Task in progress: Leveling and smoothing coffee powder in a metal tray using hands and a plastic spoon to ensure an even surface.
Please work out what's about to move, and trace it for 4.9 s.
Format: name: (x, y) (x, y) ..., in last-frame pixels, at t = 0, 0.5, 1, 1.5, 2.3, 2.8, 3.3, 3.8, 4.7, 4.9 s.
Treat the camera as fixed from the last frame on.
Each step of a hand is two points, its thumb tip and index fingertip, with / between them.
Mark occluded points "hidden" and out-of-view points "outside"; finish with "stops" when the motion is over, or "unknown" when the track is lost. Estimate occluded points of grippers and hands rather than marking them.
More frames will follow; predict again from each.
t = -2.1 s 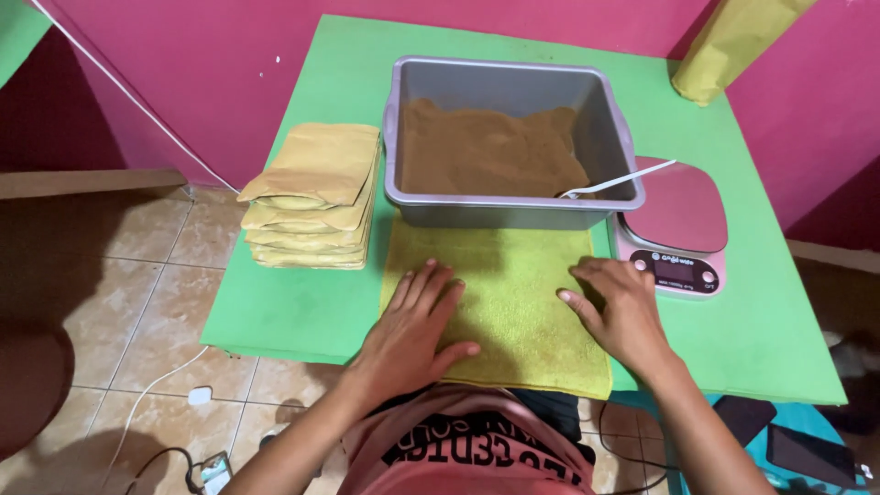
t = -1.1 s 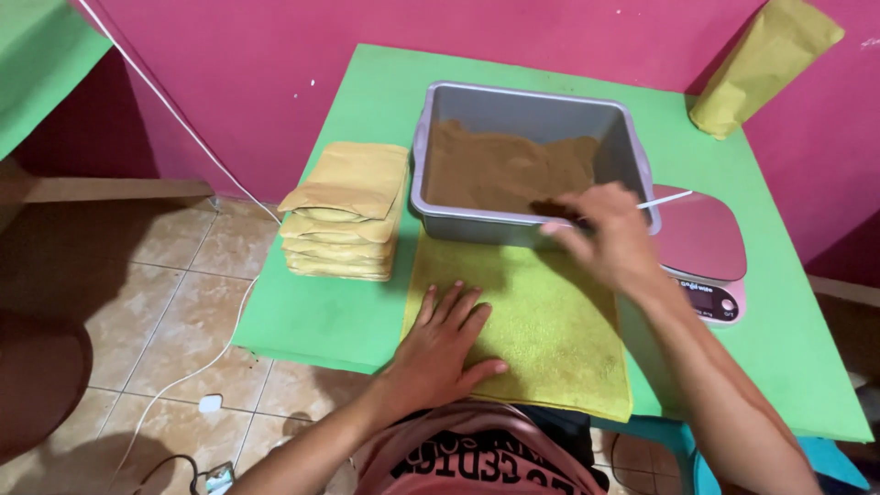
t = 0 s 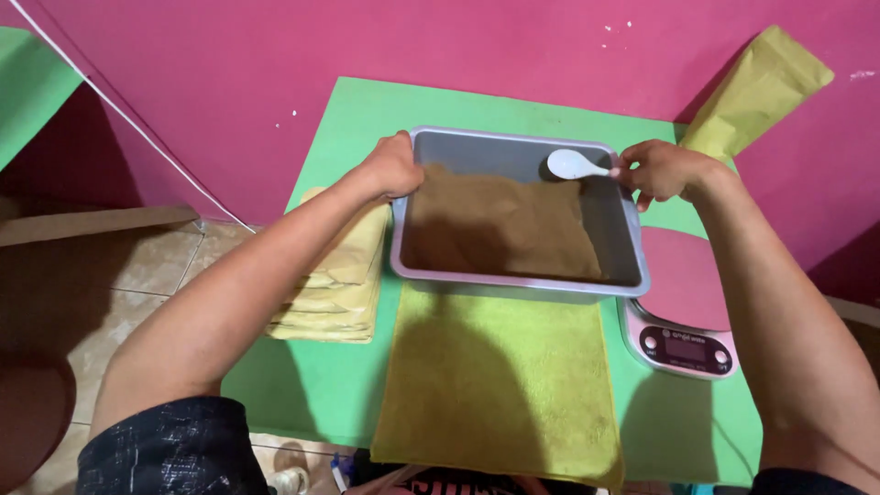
white plastic spoon: (583, 168) (569, 171) (457, 208) (458, 178) (484, 254) (533, 222) (504, 182) (497, 199) (527, 234) (543, 221)
left hand: (420, 174)/(406, 158) (410, 168)/(398, 164) (501, 98)/(481, 107) (513, 153)/(488, 150) (507, 126)/(490, 137) (505, 118)/(481, 132) (501, 117)/(479, 132) (501, 121)/(482, 137) (498, 113)/(475, 132) (496, 115)/(474, 135)
right hand: (623, 175)/(621, 184) (603, 174)/(606, 178) (479, 196)/(476, 190) (485, 171)/(484, 175) (498, 248)/(490, 240) (554, 192)/(550, 208) (539, 169)/(526, 177) (514, 203)/(510, 199) (535, 242)/(529, 238) (563, 195)/(560, 198)

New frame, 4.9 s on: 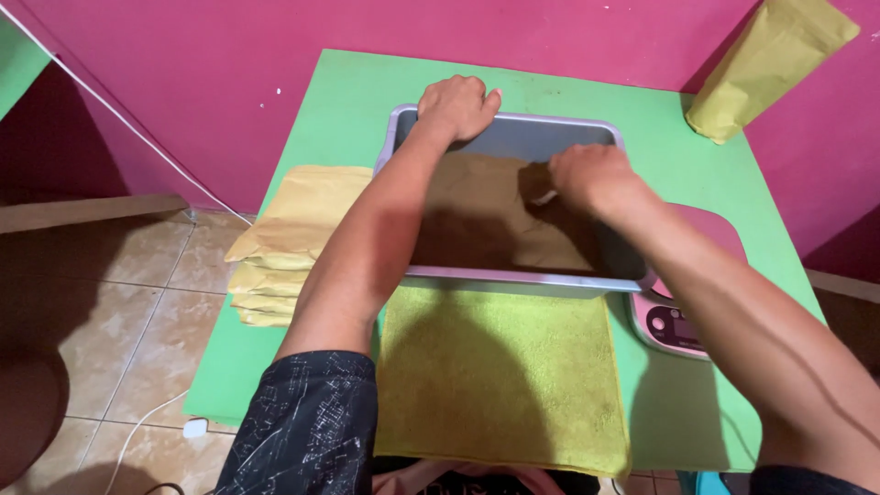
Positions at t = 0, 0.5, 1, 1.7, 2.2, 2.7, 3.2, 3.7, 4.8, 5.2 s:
white plastic spoon: (545, 199) (557, 181) (530, 157) (575, 147) (559, 152) (570, 133) (547, 146) (548, 162) (542, 140) (553, 160)
right hand: (566, 174)/(563, 178) (597, 165)/(583, 162) (563, 148)/(555, 152) (608, 182)/(603, 155) (598, 150)/(587, 147) (622, 153)/(612, 146) (586, 148)/(583, 146) (588, 164)/(580, 167) (583, 143)/(581, 140) (599, 165)/(590, 169)

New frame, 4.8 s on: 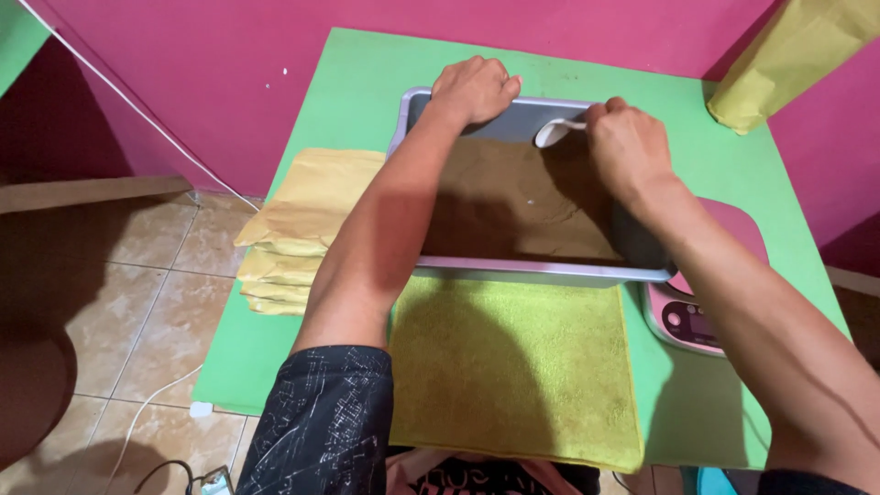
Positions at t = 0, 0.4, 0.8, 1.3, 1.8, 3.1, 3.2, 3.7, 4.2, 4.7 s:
white plastic spoon: (562, 128) (574, 149) (542, 130) (544, 140) (580, 149) (583, 183) (570, 180) (536, 143) (561, 127) (603, 130)
right hand: (606, 132)/(604, 129) (623, 155)/(613, 159) (584, 133)/(591, 144) (553, 152)/(577, 143) (620, 148)/(613, 146) (590, 175)/(604, 168) (576, 192)/(582, 182) (574, 124)/(571, 134) (595, 106)/(601, 107) (662, 108)/(647, 113)

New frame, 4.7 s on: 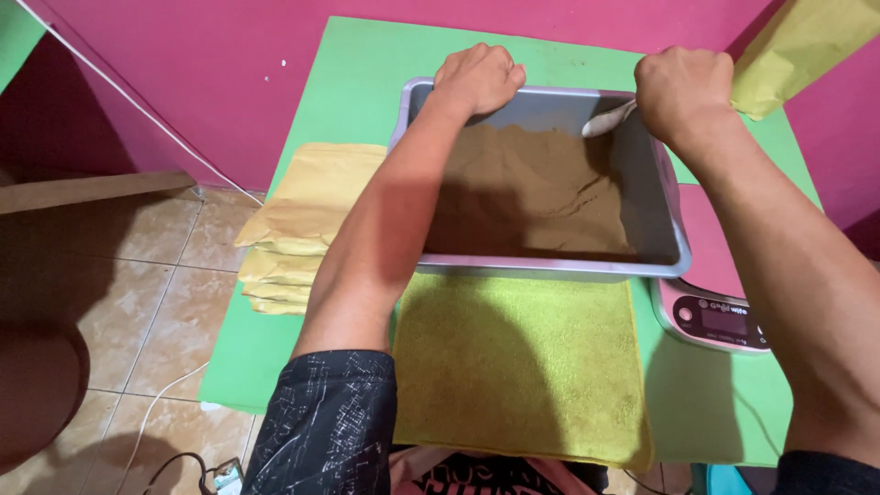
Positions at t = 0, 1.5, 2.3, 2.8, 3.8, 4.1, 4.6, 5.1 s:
white plastic spoon: (612, 118) (557, 117) (599, 120) (541, 117) (471, 114) (464, 113) (500, 124) (558, 128)
left hand: (517, 66)/(496, 95) (515, 66)/(492, 95) (514, 66)/(495, 90) (516, 74)/(485, 81) (499, 64)/(510, 54) (489, 61)/(506, 44) (488, 56)/(501, 38) (486, 57)/(498, 36)
right hand: (674, 95)/(658, 100) (597, 93)/(601, 90) (630, 99)/(641, 92) (566, 95)/(579, 91) (505, 102)/(506, 91) (494, 99)/(494, 83) (528, 115)/(535, 110) (616, 111)/(587, 114)

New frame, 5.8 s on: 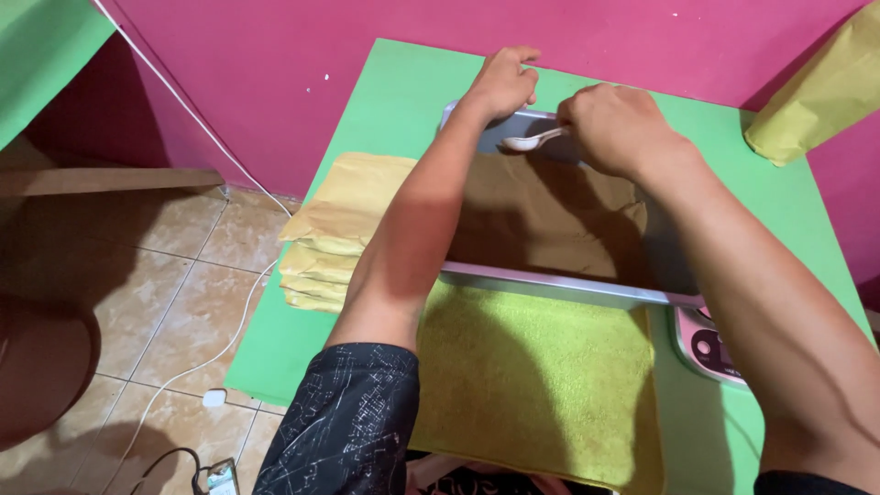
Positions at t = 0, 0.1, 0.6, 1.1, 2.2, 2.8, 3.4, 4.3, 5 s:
white plastic spoon: (533, 140) (525, 136) (554, 152) (541, 163) (537, 153) (535, 159) (582, 173) (592, 208) (606, 196)
left hand: (527, 75)/(539, 54) (527, 71)/(537, 51) (527, 79)/(537, 61) (528, 86)/(539, 66) (528, 95)/(534, 76) (530, 95)/(536, 77) (529, 95)/(535, 79) (529, 97)/(535, 92) (523, 99)/(519, 106)
right hand: (553, 134)/(576, 137) (553, 131)/(561, 132) (596, 136)/(582, 143) (576, 155)/(569, 165) (576, 153)/(575, 151) (573, 161)/(561, 165) (631, 173)/(609, 177) (610, 219)/(601, 205) (633, 180)/(619, 168)

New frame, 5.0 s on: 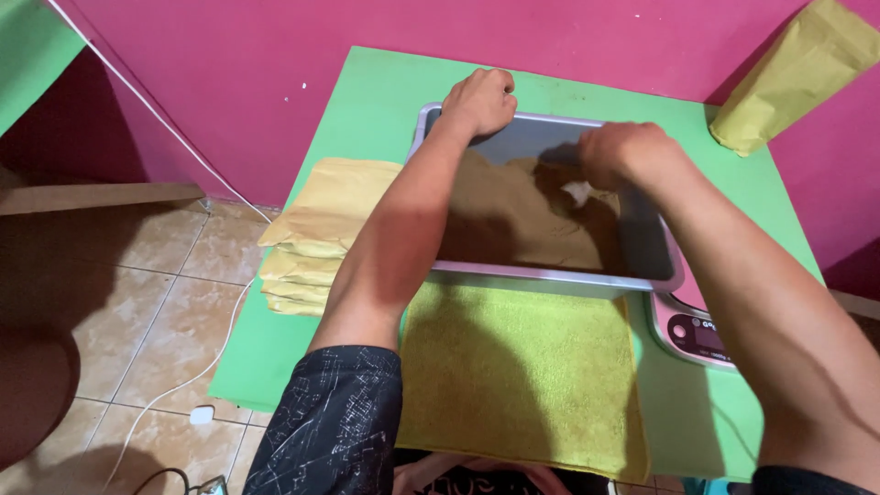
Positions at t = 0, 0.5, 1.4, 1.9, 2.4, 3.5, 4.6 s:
white plastic spoon: (580, 191) (592, 187) (581, 190) (592, 187) (554, 200) (558, 203) (549, 180)
right hand: (605, 175)/(592, 164) (620, 188)/(608, 162) (596, 193)/(575, 185) (616, 177)/(602, 153) (559, 203)/(565, 187) (569, 174)/(561, 178) (591, 172)/(577, 163)

